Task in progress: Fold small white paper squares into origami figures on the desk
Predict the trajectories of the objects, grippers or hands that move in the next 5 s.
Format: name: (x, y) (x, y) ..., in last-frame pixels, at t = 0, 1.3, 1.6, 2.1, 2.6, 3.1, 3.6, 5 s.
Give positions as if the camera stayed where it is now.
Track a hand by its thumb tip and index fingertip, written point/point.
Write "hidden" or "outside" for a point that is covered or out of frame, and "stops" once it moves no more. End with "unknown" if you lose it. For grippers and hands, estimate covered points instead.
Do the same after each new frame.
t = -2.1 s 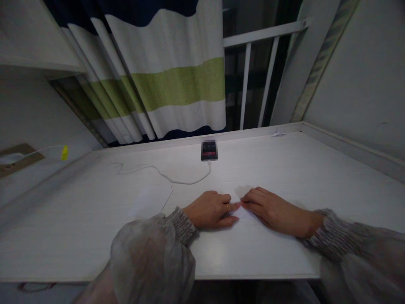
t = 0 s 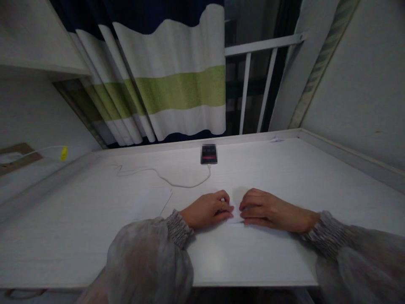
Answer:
small folded white origami paper: (237, 215) (235, 212) (235, 212) (233, 209) (232, 211) stops
left hand: (232, 217)/(234, 214) (229, 219)/(237, 218) (229, 218)/(236, 218) (237, 218)/(237, 216) (236, 221)/(237, 215) (237, 224)/(238, 216) (237, 224)/(232, 215) (239, 218)/(236, 214)
right hand: (247, 223)/(241, 220) (238, 206)/(238, 211) stops

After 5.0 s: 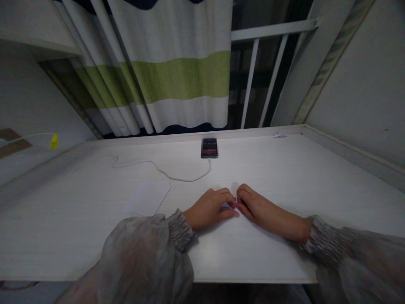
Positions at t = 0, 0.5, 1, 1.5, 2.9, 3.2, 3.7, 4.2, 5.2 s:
left hand: (240, 215)/(237, 211) (237, 218)/(235, 210) (235, 219)/(236, 204) (234, 219)/(240, 217) (231, 223)/(237, 219) (227, 223)/(233, 221) (226, 223)/(230, 222) (227, 223)/(231, 221) (233, 208)/(233, 197)
right hand: (236, 203)/(238, 207) (236, 202)/(238, 206) (237, 201)/(238, 205) (237, 202)/(238, 206) (241, 206)/(242, 210) (241, 205)/(241, 209) (243, 208)/(240, 210) (248, 217)/(240, 219) (239, 205)/(238, 199)

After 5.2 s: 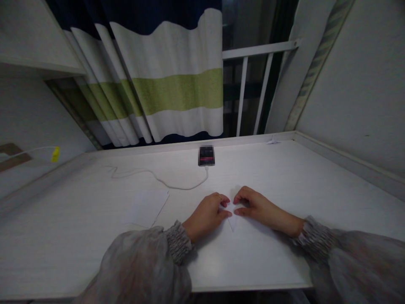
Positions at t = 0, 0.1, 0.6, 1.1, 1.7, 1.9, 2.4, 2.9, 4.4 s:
left hand: (230, 215)/(230, 203) (231, 216)/(229, 204) (233, 218)/(229, 205) (232, 218)/(229, 208) (226, 211)/(228, 209) (229, 214)/(228, 210) (229, 215)/(228, 214) (224, 216)/(233, 218) (231, 226)/(228, 216)
right hand: (236, 212)/(235, 205) (235, 211)/(234, 206) (237, 212)/(232, 205) (236, 214)/(232, 206) (235, 211)/(233, 213) (235, 211)/(234, 213) (236, 213)/(233, 218) (238, 216)/(230, 220) (236, 221)/(230, 221)

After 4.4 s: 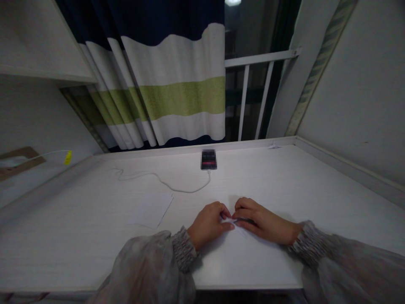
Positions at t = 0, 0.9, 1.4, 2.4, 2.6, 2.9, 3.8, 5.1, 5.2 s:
small folded white origami paper: (230, 221) (228, 221) (232, 213) (233, 216) (234, 216) (234, 219) (233, 218) (226, 204) (226, 201)
left hand: (232, 228)/(229, 218) (232, 227)/(232, 219) (227, 210)/(233, 210) (228, 219)/(234, 213) (230, 222)/(234, 215) (232, 225)/(234, 214) (226, 219)/(230, 212) (219, 203)/(221, 200) (219, 204)/(223, 202)
right hand: (237, 223)/(232, 223) (239, 226)/(233, 231) (238, 217)/(231, 215) (245, 222)/(236, 218) (240, 224)/(238, 223) (234, 225)/(234, 220) (238, 223)/(235, 218) (232, 207)/(231, 207) (229, 206)/(231, 207)

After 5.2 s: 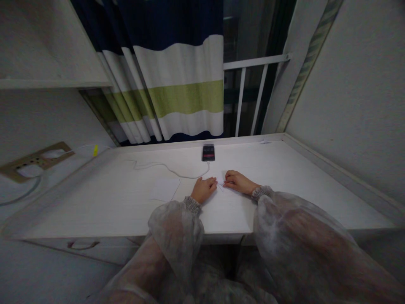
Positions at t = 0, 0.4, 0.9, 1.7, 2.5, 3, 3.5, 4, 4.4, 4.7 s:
left hand: (216, 184)/(219, 184) (218, 186)/(219, 182) (222, 179)/(220, 173) (224, 181)/(220, 173) (220, 180)/(220, 176) (220, 179)/(221, 173) (218, 180)/(220, 174) (219, 180)/(221, 175) stops
right hand: (223, 186)/(225, 187) (220, 180)/(222, 182) (223, 172)/(224, 175) (223, 173)/(223, 174) (224, 177)/(227, 179) (225, 177)/(222, 177) (223, 183)/(220, 183) (223, 183)/(220, 184) stops

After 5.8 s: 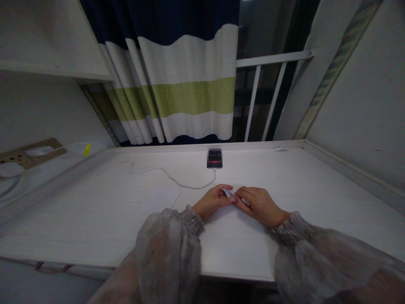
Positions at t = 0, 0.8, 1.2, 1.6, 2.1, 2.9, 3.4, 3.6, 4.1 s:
left hand: (238, 201)/(234, 190) (232, 200)/(232, 190) (234, 202)/(230, 186) (232, 198)/(231, 190) (233, 200)/(235, 192) (230, 194)/(233, 190) (230, 195)/(234, 193) (230, 195)/(235, 193) (234, 186)/(237, 193)
right hand: (236, 198)/(235, 201) (235, 198)/(231, 191) (236, 196)/(234, 197) (235, 193)/(234, 193) (237, 192)/(235, 194) (238, 191)/(227, 189) stops

